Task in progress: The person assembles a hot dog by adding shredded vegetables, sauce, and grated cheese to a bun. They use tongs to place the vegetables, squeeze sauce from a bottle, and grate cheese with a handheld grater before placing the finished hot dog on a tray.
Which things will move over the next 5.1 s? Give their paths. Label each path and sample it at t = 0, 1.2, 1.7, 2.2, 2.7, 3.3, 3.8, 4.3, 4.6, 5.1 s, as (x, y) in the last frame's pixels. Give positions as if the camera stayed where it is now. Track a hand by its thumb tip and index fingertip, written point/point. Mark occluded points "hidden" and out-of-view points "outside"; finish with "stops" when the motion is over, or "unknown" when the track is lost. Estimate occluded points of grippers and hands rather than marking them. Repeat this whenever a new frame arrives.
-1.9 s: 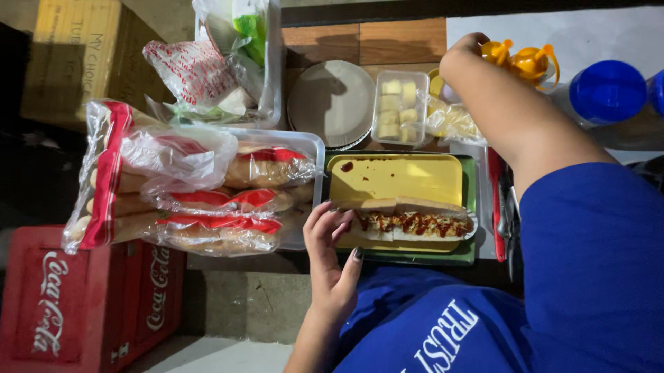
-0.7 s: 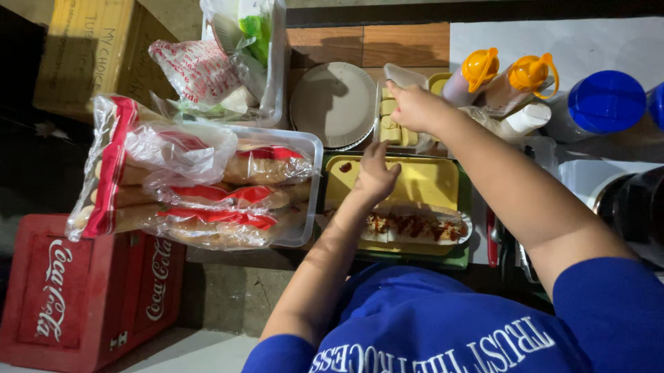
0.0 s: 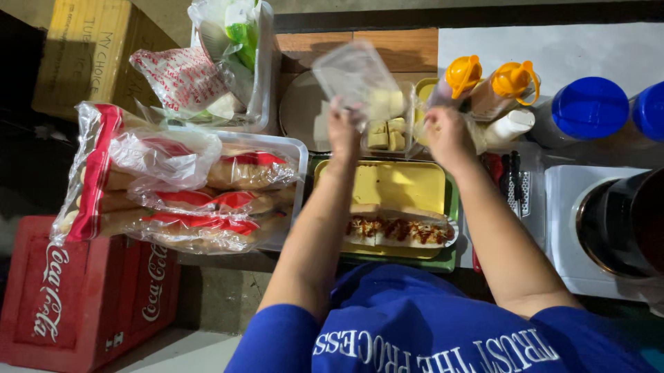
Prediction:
clear plastic container lid: (358, 83) (326, 109) stops
small white bottle: (508, 126) (495, 142) (510, 128) stops
left hand: (347, 105)/(341, 95) (425, 157)/(425, 144) (476, 244)/(509, 230) (459, 238)/(470, 225) (478, 265)/(499, 257) (463, 242)/(483, 227) (458, 197)/(447, 167) (468, 148)/(445, 103) (460, 239)/(469, 216) (472, 256)/(477, 247)
right hand: (429, 123)/(430, 105) (473, 154)/(483, 142) (456, 198)/(437, 174) (504, 188)/(511, 147) (512, 183)/(489, 147) (490, 191)/(514, 144) (494, 197)/(484, 155) (468, 197)/(475, 174) (521, 203)/(483, 163) (553, 213)/(536, 168)

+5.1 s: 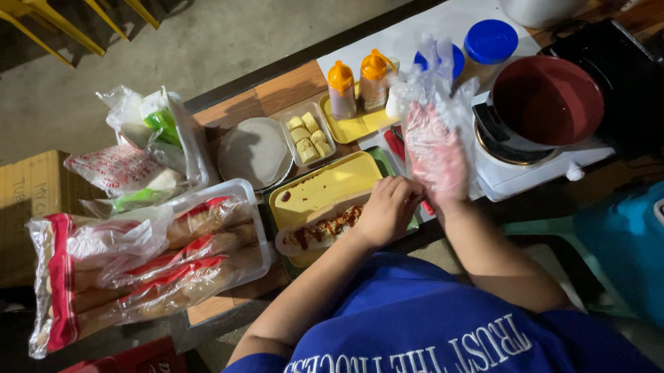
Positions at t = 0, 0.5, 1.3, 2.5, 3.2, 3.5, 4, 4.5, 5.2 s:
piece of cheese: hidden hidden hidden (335, 142) (332, 148) (322, 148) (409, 138) (518, 191) (477, 193)
left hand: (420, 201)/(418, 191) (424, 199)/(427, 186) (433, 220)/(436, 201) (327, 247)/(318, 226) (313, 232)/(316, 220) (326, 220)/(326, 207) (404, 207)/(401, 193) (437, 204)/(432, 192) (425, 192)/(417, 176)
right hand: (452, 136)/(424, 113) (479, 118)/(427, 97) (459, 73)/(406, 54) (338, 151)/(340, 142) (325, 154)/(323, 143) (328, 163)/(321, 151) (422, 139)/(405, 128) (526, 178)/(514, 175) (455, 182)/(449, 175)

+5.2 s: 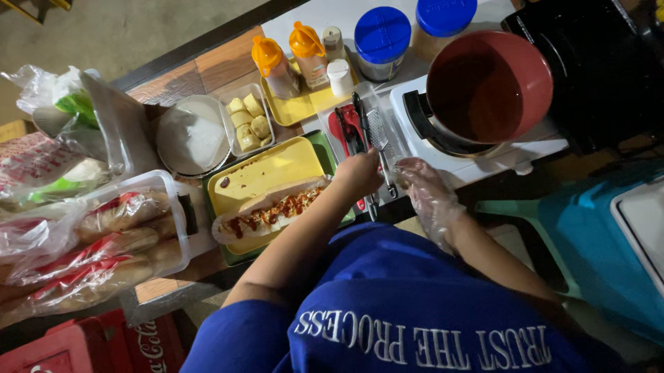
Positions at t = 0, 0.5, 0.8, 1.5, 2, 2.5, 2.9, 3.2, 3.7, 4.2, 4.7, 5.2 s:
piece of cheese: (426, 181) (406, 180) (426, 172) (394, 181) (364, 177) (314, 195) (312, 193) (351, 182) (347, 177) hidden hidden hidden
handheld metal grater: (380, 140) (380, 140) (390, 142) (228, 156) (246, 221) (265, 212) (282, 205) (337, 209) (312, 201) (321, 198) (324, 207) (311, 208)
left hand: (378, 177)/(373, 159) (385, 180)/(375, 163) (389, 168)/(385, 156) (290, 196)/(295, 196) (267, 253)/(259, 235) (297, 239)/(310, 235) (315, 236)/(328, 229) (373, 239)/(368, 220) (360, 238)/(353, 225) (368, 233)/(360, 220) (365, 233)/(359, 216) (345, 251)/(343, 234)
right hand: (409, 167)/(406, 159) (400, 173)/(394, 164) (414, 185)/(408, 164) (390, 193)/(381, 176) (359, 188)/(359, 166) (313, 202)/(312, 187) (313, 201)/(312, 186) (333, 185)/(342, 173) (341, 174)/(355, 169) (365, 160)/(378, 168) (370, 157)/(379, 165) (367, 167)/(372, 175)

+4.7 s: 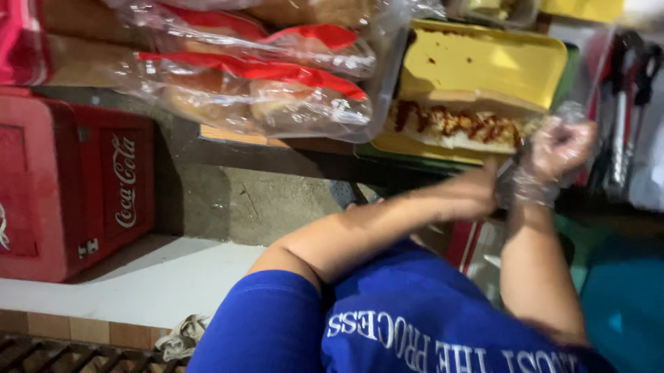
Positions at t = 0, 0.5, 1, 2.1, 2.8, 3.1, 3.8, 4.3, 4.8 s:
piece of cheese: hidden hidden hidden (543, 133) (555, 135) (511, 146) (516, 130) (506, 137) (503, 141)
handheld metal grater: (519, 153) (502, 152) (487, 162) (509, 153) (500, 151) (498, 143) (495, 145) (489, 141) (477, 154)
left hand: (496, 197)/(489, 173) (460, 203)/(455, 181) (450, 202)/(447, 182) (463, 205)/(469, 193) (450, 207)/(456, 197) (450, 204)/(456, 194) (447, 202)/(455, 189) (444, 200)/(456, 188) (440, 202)/(454, 190)
right hand: (550, 114)/(555, 130) (537, 124)/(537, 137) (523, 129)/(528, 137) (551, 130)/(555, 126) (533, 138)/(548, 125) (513, 140)/(515, 142) (527, 124)/(526, 124) (526, 136)/(527, 139) (476, 135)/(481, 122)

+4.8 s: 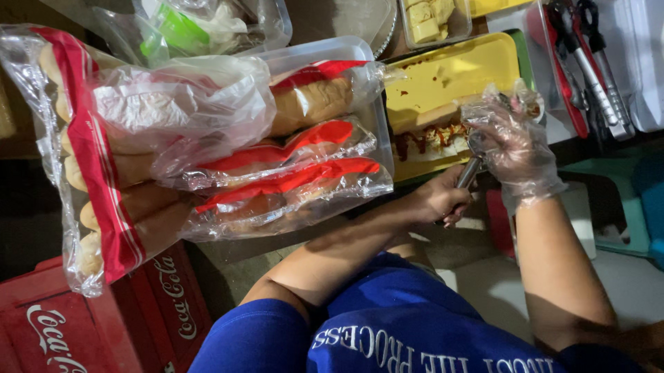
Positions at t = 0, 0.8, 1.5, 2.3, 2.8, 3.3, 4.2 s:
handheld metal grater: (478, 145) (485, 131) (478, 140) (447, 139) (449, 138) (427, 143) (430, 149)
left hand: (467, 200)/(474, 184) (465, 195)/(472, 180) (458, 199)/(465, 183) (434, 195)/(446, 166) (431, 195)/(441, 172) (421, 197)/(425, 180) (414, 205)/(420, 190)
right hand: (471, 132)/(470, 120) (518, 105)/(516, 92) (474, 123)/(467, 111) (453, 127)/(429, 112) (455, 115)/(437, 96) (413, 133)/(397, 111) (431, 146)/(423, 129)

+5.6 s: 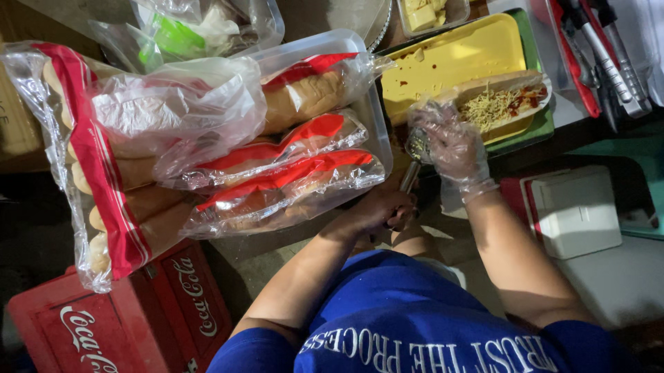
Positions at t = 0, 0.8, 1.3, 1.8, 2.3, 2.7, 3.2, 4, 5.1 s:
handheld metal grater: (419, 143) (422, 136) (420, 138) (431, 139) (434, 144) (451, 127) (469, 124) (469, 125) (423, 149)
left hand: (409, 203)/(416, 190) (413, 196)/(411, 199) (413, 199)/(414, 196) (418, 196)/(424, 188) (420, 199)/(422, 203) (420, 188)/(419, 194) (413, 195)/(411, 202) (407, 200)/(402, 208) (381, 198)/(373, 208)
right hand: (426, 130)/(417, 123) (421, 124)/(413, 115) (440, 125)/(428, 101) (467, 111)/(456, 82) (462, 103)/(436, 107) (447, 145)/(439, 124) (452, 146)/(452, 139) (452, 147)/(447, 140) (436, 145)/(421, 126)

